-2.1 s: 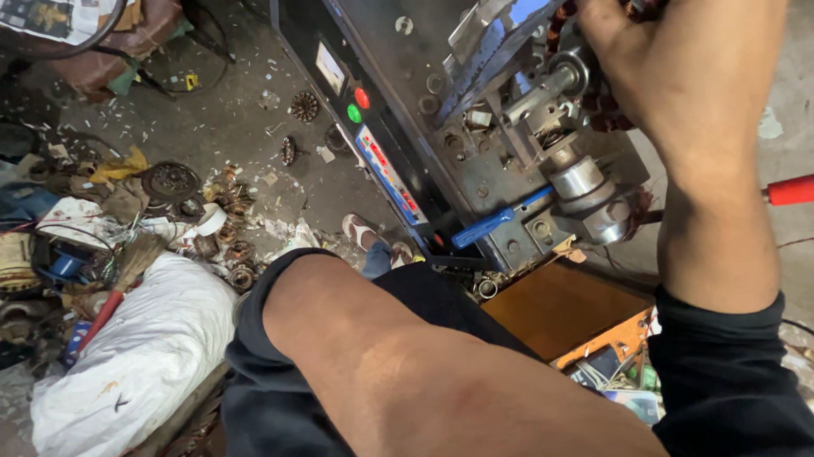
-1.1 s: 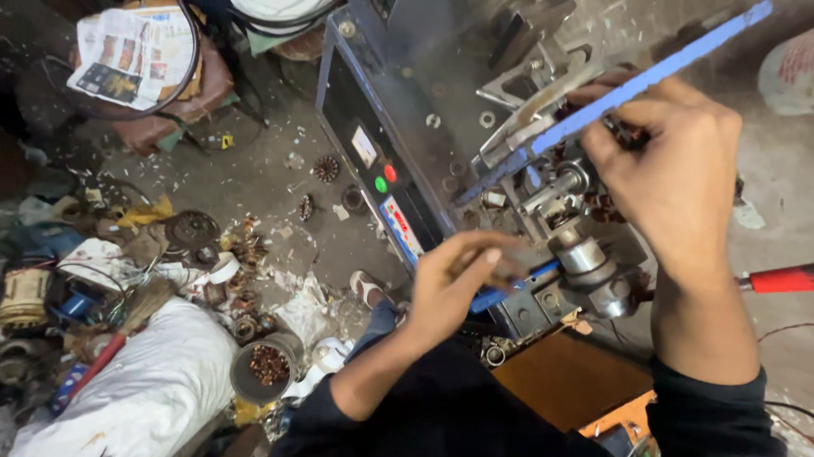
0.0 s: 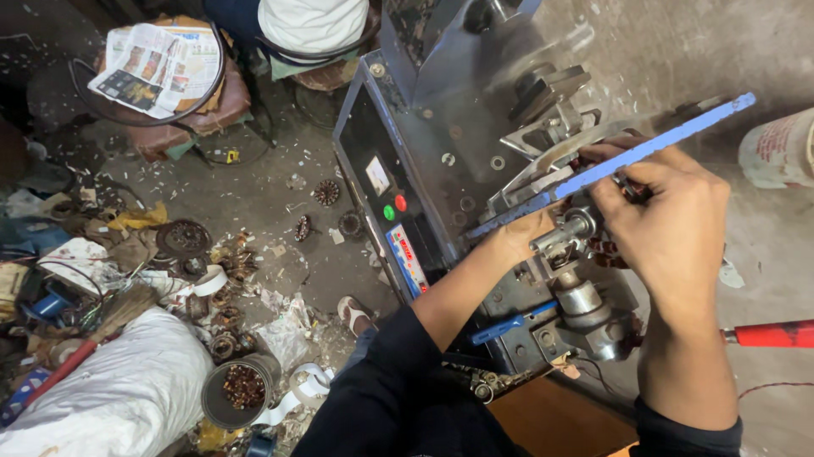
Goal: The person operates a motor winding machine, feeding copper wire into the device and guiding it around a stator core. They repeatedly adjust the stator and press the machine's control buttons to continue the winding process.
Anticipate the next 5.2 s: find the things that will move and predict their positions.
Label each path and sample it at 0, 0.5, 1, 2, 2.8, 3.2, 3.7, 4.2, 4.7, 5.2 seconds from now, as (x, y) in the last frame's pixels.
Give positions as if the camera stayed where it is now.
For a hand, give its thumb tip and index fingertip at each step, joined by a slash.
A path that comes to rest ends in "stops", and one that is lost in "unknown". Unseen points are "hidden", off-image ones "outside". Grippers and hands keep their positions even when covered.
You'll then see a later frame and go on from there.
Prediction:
left hand: (553, 191)/(570, 178) (559, 189)/(575, 179) (544, 190)/(564, 174) (568, 182)/(579, 174) (565, 185)/(580, 175) (557, 196)/(573, 184) stops
right hand: (596, 177)/(598, 146) (595, 176)/(597, 143) (596, 181)/(596, 147) (588, 180)/(590, 148) (586, 177)/(587, 154) (590, 185)/(590, 156) (586, 186)/(586, 153) stops

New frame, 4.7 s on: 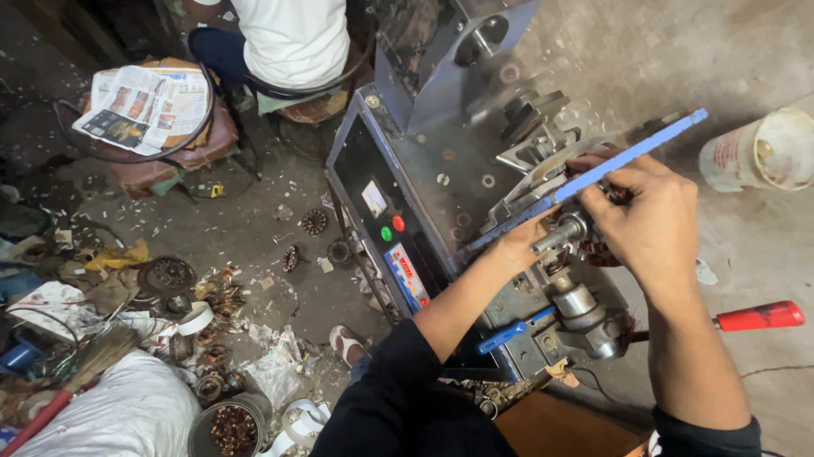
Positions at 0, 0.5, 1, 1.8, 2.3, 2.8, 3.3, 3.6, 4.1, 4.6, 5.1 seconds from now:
left hand: (549, 196)/(560, 186) (552, 198)/(560, 185) (560, 207)/(566, 195) (405, 256)/(415, 246) (394, 250)/(403, 241) (404, 221)/(412, 211) (419, 173)/(426, 163) (434, 140)/(439, 129) (478, 134)/(479, 119) (471, 207)/(458, 187) (579, 250)/(532, 200)
right hand: (582, 186)/(580, 156) (583, 187)/(582, 157) (586, 186)/(584, 162) (586, 181)/(585, 154) (585, 180)/(583, 153) (585, 183)/(587, 156) (585, 183)/(587, 157) (585, 182)/(586, 160) (582, 186)/(585, 163) (594, 188)/(600, 171) (594, 182)/(600, 161)

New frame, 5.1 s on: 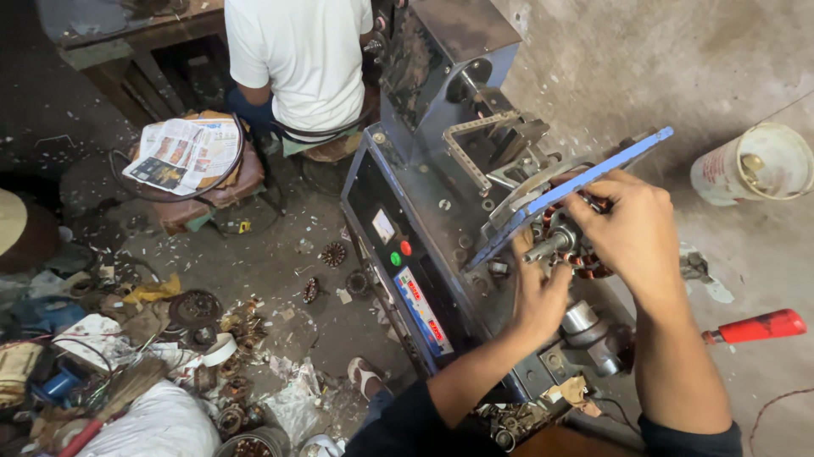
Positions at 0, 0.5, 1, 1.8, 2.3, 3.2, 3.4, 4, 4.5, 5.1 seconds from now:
copper-wound stator with steel shaft: (576, 232) (579, 231) (584, 223) (569, 222) (544, 237) (560, 232) (558, 221) stops
left hand: (568, 265)/(522, 219) (569, 259)/(544, 213) (572, 261)/(555, 205) (551, 259)/(544, 214) (526, 257)/(520, 209) (540, 252)/(535, 205) (541, 247)/(536, 201) (541, 251)/(528, 208) (541, 247)/(534, 204) (541, 246)/(535, 202)
right hand: (568, 196)/(573, 177) (570, 193)/(572, 174) (574, 226)/(601, 203) (558, 218)/(556, 200) outside (649, 278)/(702, 241) (563, 244)/(599, 193) (551, 224)/(580, 193) (549, 228)/(587, 189) (548, 222)/(571, 198)

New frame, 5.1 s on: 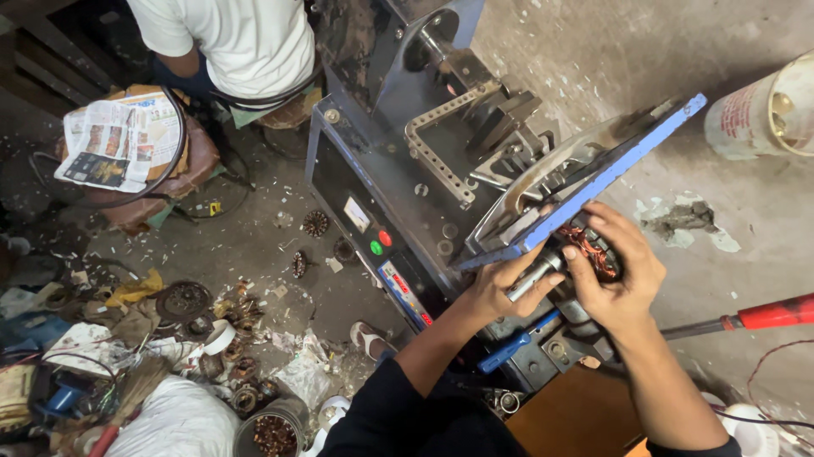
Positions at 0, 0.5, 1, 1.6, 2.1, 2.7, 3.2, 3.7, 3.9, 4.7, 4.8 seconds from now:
copper-wound stator with steel shaft: (577, 245) (586, 253) (626, 236) (607, 222) (607, 226) (602, 237) (605, 246) (608, 225) (608, 217) (605, 226) (605, 226)
left hand: (558, 274)/(547, 222) (565, 280)/(550, 225) (544, 209)/(570, 192) (542, 194)/(554, 182) (546, 199)/(564, 184) (390, 266)/(381, 249) (387, 266)/(396, 257) (549, 216)/(566, 199) (559, 178)/(573, 168) (552, 193)/(571, 173) (550, 197)/(574, 175)
right hand: (566, 245)/(596, 218) (576, 246)/(581, 229) (625, 224)/(632, 190) (604, 208)/(614, 180) (594, 210)/(602, 192) (596, 207)/(605, 188) (596, 217)/(603, 196) (596, 215)/(605, 195) (597, 215)/(603, 193) (586, 212)/(578, 185) (587, 210)/(578, 182)

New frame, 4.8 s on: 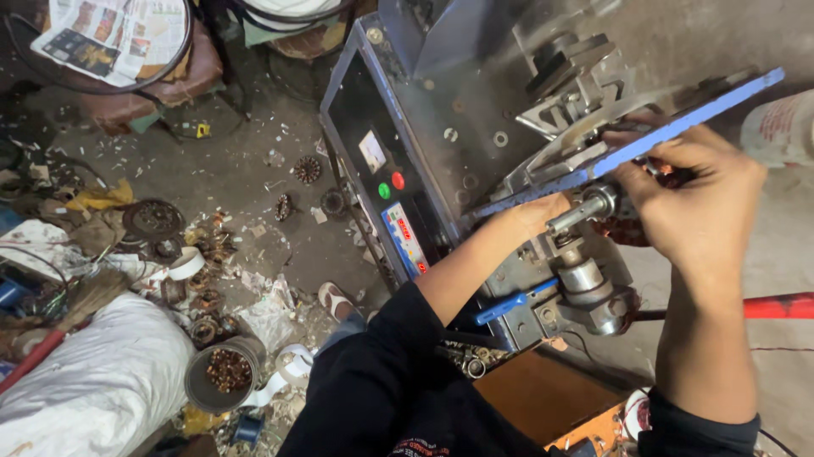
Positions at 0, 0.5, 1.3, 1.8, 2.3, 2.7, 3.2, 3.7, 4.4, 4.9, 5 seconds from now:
copper-wound stator with steel shaft: (618, 196) (612, 192) (616, 194) (617, 191) (620, 193) (620, 192) (619, 189) (620, 190) (620, 191) (623, 183) (622, 179)
right hand: (620, 161)/(621, 128) (616, 158)/(621, 120) (619, 161)/(626, 125) (618, 158)/(625, 123) (618, 159)/(625, 123) (618, 159)/(623, 124) (618, 155)/(625, 124) (619, 158)/(626, 122) (617, 159)/(624, 122) (618, 156)/(626, 129) (613, 144)/(617, 125)

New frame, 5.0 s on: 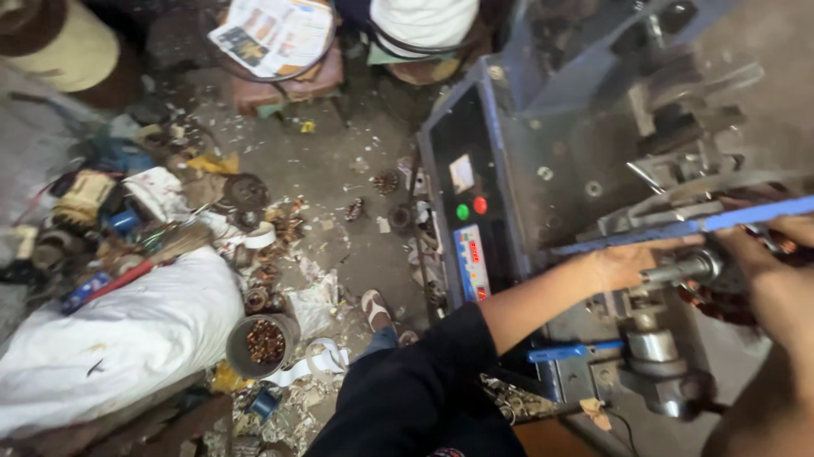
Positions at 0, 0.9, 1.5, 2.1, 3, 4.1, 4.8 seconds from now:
left hand: (643, 227)/(705, 221) (666, 224)/(697, 224) (644, 237)/(682, 221) (646, 239)/(685, 218) (676, 230)/(696, 224) (664, 229)/(697, 222) (664, 235)/(696, 225)
right hand: (721, 224)/(731, 206) (730, 233)/(752, 196) (729, 238)/(746, 202) stops

